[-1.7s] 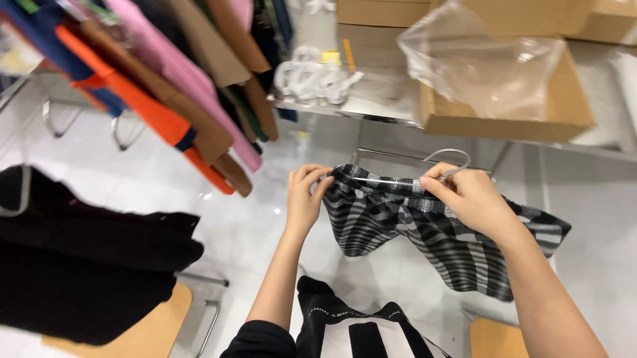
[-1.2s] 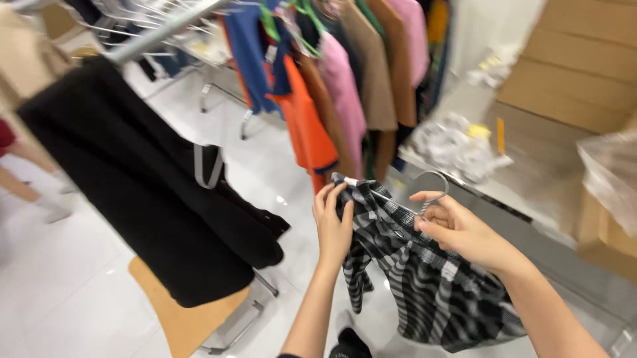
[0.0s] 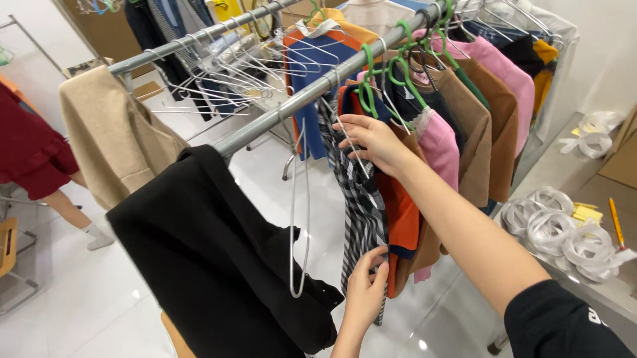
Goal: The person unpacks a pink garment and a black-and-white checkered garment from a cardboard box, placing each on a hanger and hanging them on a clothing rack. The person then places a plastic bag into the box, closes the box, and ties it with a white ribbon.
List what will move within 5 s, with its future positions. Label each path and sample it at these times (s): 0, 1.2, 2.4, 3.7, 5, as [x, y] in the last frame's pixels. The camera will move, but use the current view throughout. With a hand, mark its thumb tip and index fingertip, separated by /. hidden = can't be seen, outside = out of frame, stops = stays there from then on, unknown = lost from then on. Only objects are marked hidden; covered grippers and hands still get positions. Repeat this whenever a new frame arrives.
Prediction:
black-and-white checkered shorts: [360, 204] outside stops
left hand: [382, 265]/[388, 248] outside outside outside outside
right hand: [346, 131]/[337, 120] outside outside outside outside

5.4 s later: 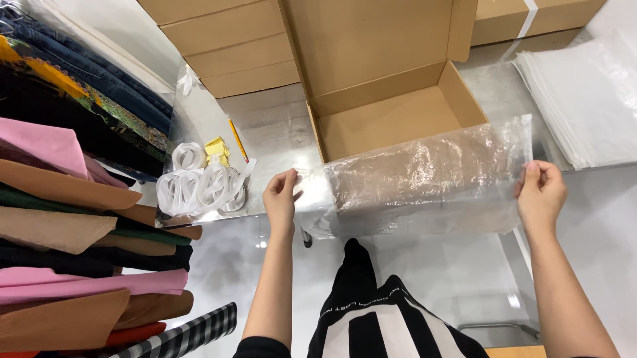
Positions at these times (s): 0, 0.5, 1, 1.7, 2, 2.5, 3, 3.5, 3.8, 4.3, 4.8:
clear plastic zip bag: [413, 181] [396, 160] [412, 166] [400, 149] [413, 154] [425, 154] [433, 167] [426, 177] [409, 171] [402, 174] [383, 106]
left hand: [292, 172]/[297, 175] [273, 121]/[278, 126] [297, 107]/[298, 105] [476, 219]/[474, 235] [484, 221]/[488, 232] [497, 221]/[509, 235] [449, 251]/[459, 262] [428, 254]/[405, 248] [373, 225]/[366, 225] [344, 231]/[350, 229] [276, 176]/[288, 183]
right hand: [534, 164]/[525, 167] [519, 130]/[518, 134] [521, 123]/[517, 130] [505, 165]/[496, 177] [495, 214]/[495, 219] [497, 218]/[510, 235] [512, 147]/[516, 160] [506, 116]/[506, 101] [421, 128]/[419, 113] [421, 120]/[421, 126] [447, 3]/[437, 26]

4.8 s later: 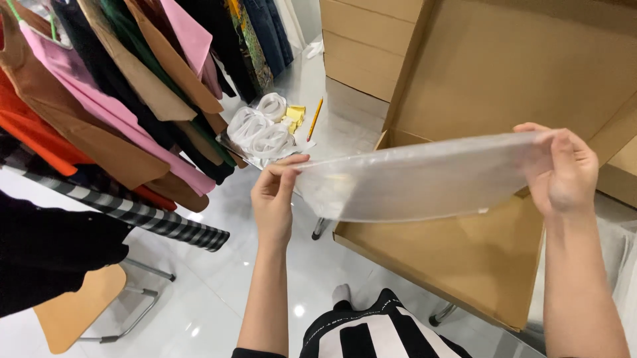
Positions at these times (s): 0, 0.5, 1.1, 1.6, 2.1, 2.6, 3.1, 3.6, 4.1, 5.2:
clear plastic zip bag: [418, 179] [375, 184] [368, 199] [533, 232] outside outside outside outside outside outside
left hand: [291, 168]/[297, 179] [314, 152]/[313, 153] [311, 186]/[300, 187] [424, 199]/[423, 197] outside [623, 284]/[616, 270] [620, 284]/[612, 260] outside outside outside
right hand: [562, 133]/[540, 146] [444, 166]/[456, 144] [436, 194]/[439, 199] [623, 301]/[630, 299] outside outside outside outside outside outside

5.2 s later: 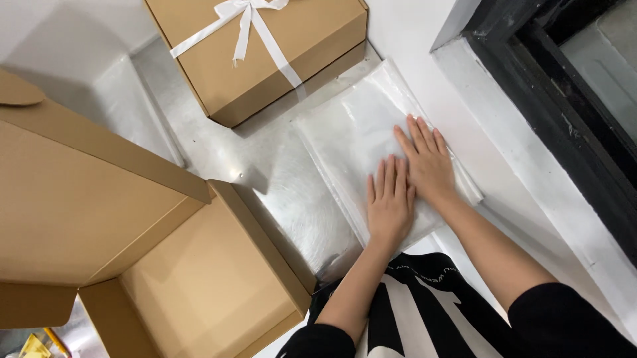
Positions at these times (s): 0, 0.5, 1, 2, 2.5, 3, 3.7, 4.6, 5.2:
plain cardboard box: [164, 254] [164, 254] [197, 261] [183, 252] [208, 265] [191, 261] [201, 295] [148, 251] [137, 245]
left hand: [412, 188]/[402, 161] [361, 193]/[334, 168] [167, 315]/[156, 309] [116, 344]/[112, 328] outside/[110, 345] [135, 350]/[121, 333] outside outside outside
right hand: [398, 157]/[395, 128] [395, 153]/[399, 124] [271, 176]/[254, 158] [210, 238]/[204, 225] [310, 289]/[302, 282] [249, 266]/[259, 240] [261, 292]/[284, 264] [209, 261]/[223, 229] [200, 251]/[211, 215]

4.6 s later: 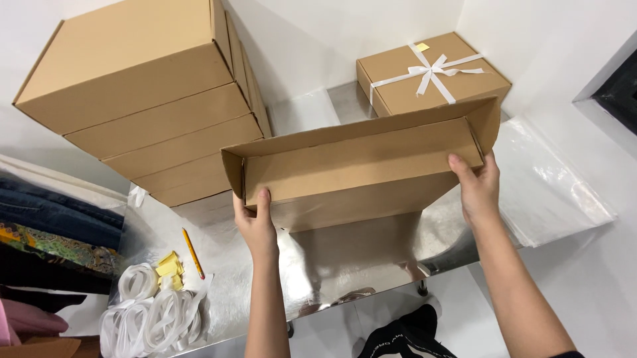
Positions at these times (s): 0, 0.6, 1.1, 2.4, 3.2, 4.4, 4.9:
plain cardboard box: [360, 169] [360, 159] [370, 158] [358, 170] [380, 226] [174, 51] [104, 10]
left hand: [264, 189]/[235, 176] [261, 179]/[234, 162] [258, 169]/[241, 148] [252, 184]/[243, 152] [275, 227]/[303, 218] [109, 168]/[33, 183] [60, 91]/outside
right hand: [446, 156]/[463, 137] [444, 146]/[463, 123] [449, 150]/[463, 119] [478, 145]/[471, 116] [516, 216]/[477, 208] [318, 51]/[308, 52] [194, 34]/outside

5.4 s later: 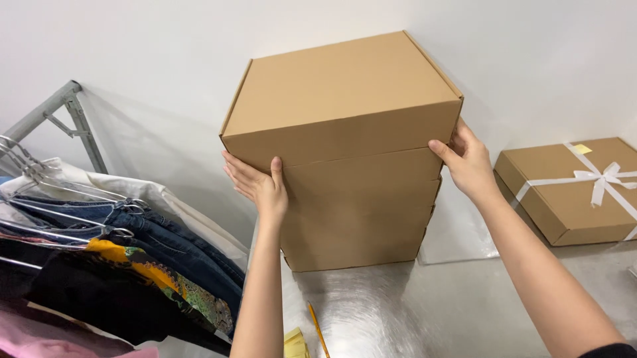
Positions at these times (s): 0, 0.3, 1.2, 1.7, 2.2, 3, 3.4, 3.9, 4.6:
plain cardboard box: [343, 99] [256, 150] [256, 150] [256, 150] [256, 150] [256, 150] [256, 150] [256, 150] hidden
cardboard box with white ribbon: [582, 189] [582, 189] [582, 189] [594, 191] [620, 219] outside outside outside outside
left hand: [276, 157]/[226, 154] [290, 169]/[242, 161] [573, 294]/[569, 290] [570, 258]/[567, 259] [557, 291]/[537, 288] outside outside outside outside
right hand: [421, 140]/[442, 110] [429, 163]/[457, 135] outside outside/[630, 244] outside outside outside [544, 357]/[542, 345] [517, 325]/[523, 321]

